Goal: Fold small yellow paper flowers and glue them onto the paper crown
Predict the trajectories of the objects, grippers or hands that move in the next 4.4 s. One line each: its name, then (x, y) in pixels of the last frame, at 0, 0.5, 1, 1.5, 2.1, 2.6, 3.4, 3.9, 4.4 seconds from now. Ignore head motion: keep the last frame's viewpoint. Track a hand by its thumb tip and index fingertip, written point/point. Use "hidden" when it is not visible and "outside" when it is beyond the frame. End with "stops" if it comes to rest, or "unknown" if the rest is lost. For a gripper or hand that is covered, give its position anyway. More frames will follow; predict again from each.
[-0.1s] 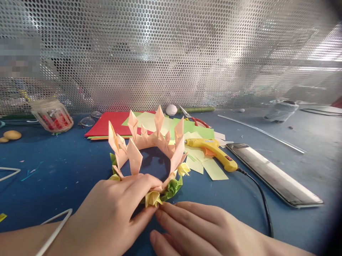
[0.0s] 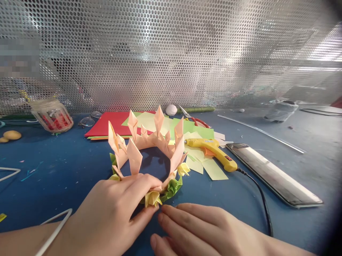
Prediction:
yellow hot glue gun: (212, 148) (211, 148) (212, 139) (226, 125) (207, 135) (203, 145) stops
left hand: (142, 198)/(157, 194) (141, 196)/(157, 191) (141, 197)/(157, 192) (141, 193)/(156, 188) (140, 196)/(153, 190) stops

